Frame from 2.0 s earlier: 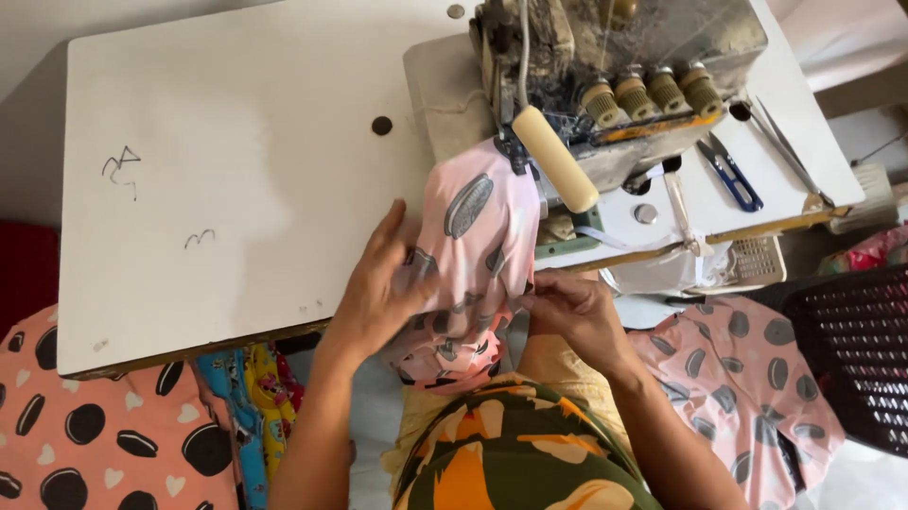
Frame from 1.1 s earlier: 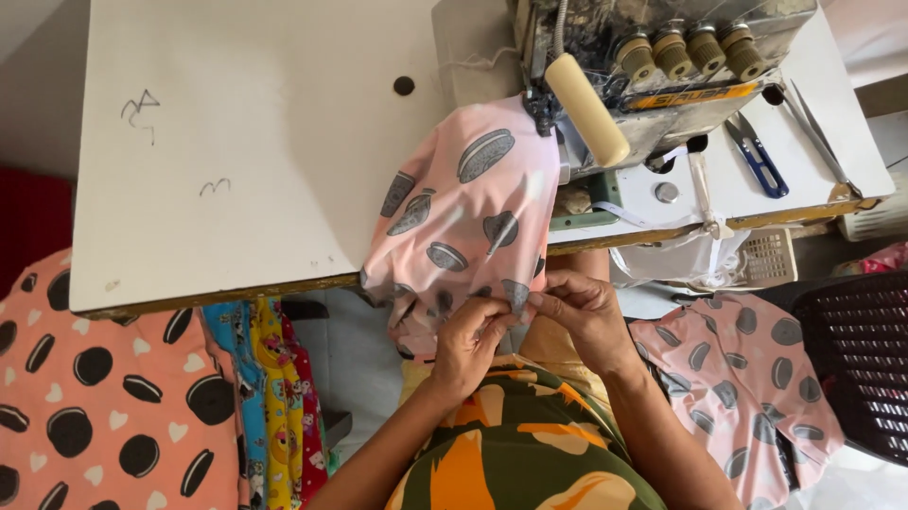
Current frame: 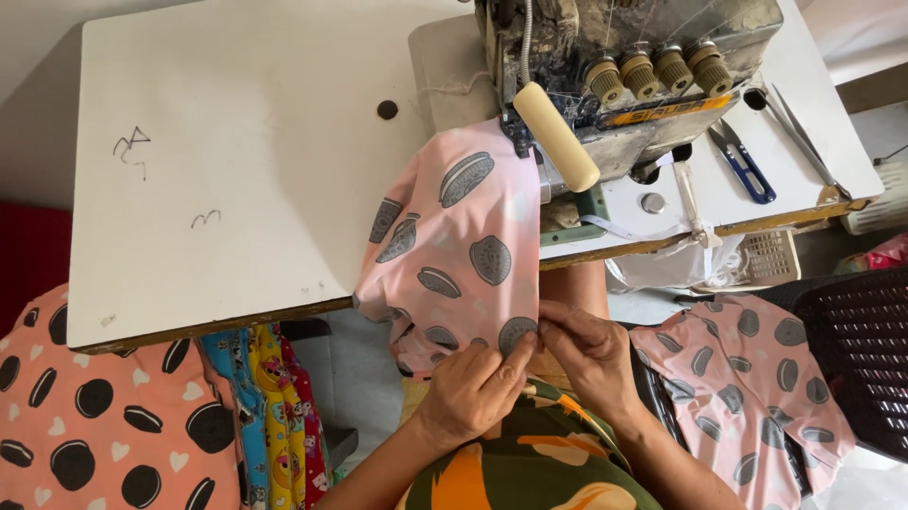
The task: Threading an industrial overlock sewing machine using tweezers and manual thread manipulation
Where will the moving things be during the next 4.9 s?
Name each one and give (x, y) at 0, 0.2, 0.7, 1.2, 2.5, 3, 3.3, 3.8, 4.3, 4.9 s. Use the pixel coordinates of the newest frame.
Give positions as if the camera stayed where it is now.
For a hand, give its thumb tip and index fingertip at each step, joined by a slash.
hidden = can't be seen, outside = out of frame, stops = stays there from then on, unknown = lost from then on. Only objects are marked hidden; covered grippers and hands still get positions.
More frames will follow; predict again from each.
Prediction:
pink cookie-print fabric garment: (457, 244) (455, 243) (464, 246) (465, 206) (438, 235) (420, 226) (418, 220) (420, 219) (416, 219) (425, 210)
left hand: (527, 359)/(530, 336) (522, 353)/(528, 336) (476, 203)/(483, 173) (464, 149)/(478, 123) (387, 207)/(359, 166) (526, 306)/(528, 294) (514, 298)/(519, 289) (515, 321)/(525, 306) (528, 322)/(517, 307) (513, 313)/(530, 294)
right hand: (542, 325)/(529, 308) (526, 324)/(522, 316) (540, 326)/(536, 317) (535, 284)/(529, 279) (518, 309)/(522, 311) (518, 320)/(507, 308) (519, 298)/(514, 300) (539, 307)/(532, 300) (541, 304)/(528, 296) (549, 300)/(540, 296)

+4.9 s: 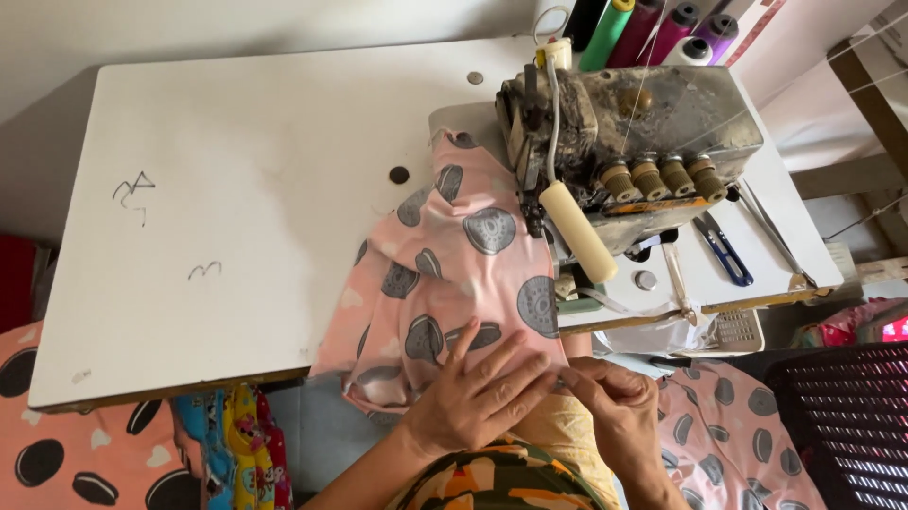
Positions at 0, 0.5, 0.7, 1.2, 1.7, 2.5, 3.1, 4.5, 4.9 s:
pink cookie-print fabric garment: (447, 280) (446, 263) (444, 259) (423, 251) (428, 263) (395, 317) (409, 343) (421, 500) outside
blue thread snips: (725, 252) (725, 252) (725, 252) (725, 252) (725, 252) (728, 244) (554, 299) outside hidden
left hand: (534, 390)/(554, 374) (523, 356)/(546, 336) (520, 331)/(540, 314) (510, 283)/(529, 271) (510, 265)/(519, 229) (459, 224)/(452, 208) (447, 233)/(445, 240) (291, 334)/(285, 326) outside
right hand: (564, 376)/(555, 372) (555, 342)/(551, 343) (551, 321)/(546, 319) (550, 273)/(544, 280) (549, 263)/(548, 266) (716, 248)/(737, 240) (539, 315)/(554, 283) outside/(582, 486) outside

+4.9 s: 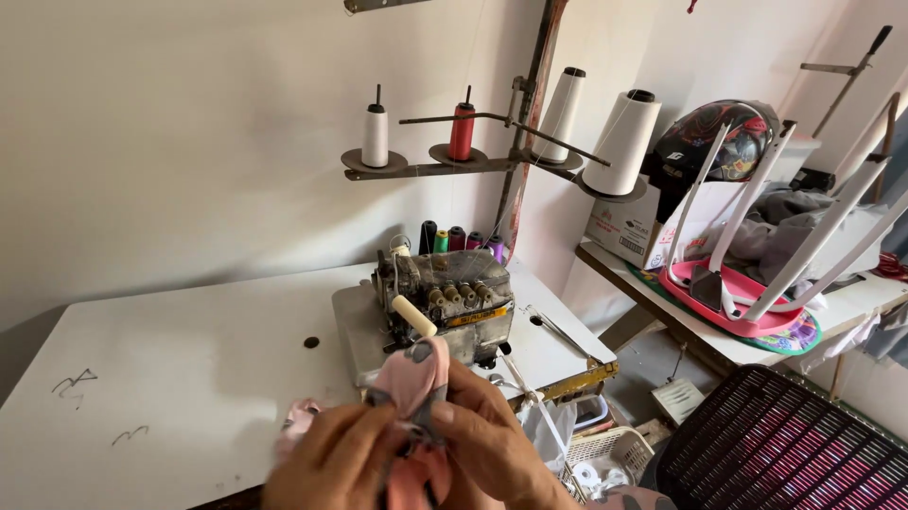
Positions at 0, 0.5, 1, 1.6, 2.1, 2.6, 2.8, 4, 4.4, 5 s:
pink cookie-print fabric garment: (409, 418) (453, 436) (528, 438) (562, 406) (566, 389) (564, 390) (565, 392) hidden hidden (525, 344)
left hand: (392, 452)/(388, 414) (437, 437)/(439, 414) (496, 372)/(492, 379) (551, 391)/(556, 378) (551, 381)/(552, 371) stops
right hand: (432, 413)/(400, 376) (469, 438)/(464, 386) (589, 412)/(575, 401) (541, 508)/(549, 491) (571, 503)/(578, 503) (569, 499)/(578, 500) (569, 500)/(578, 501) (435, 471)/(444, 460) unknown

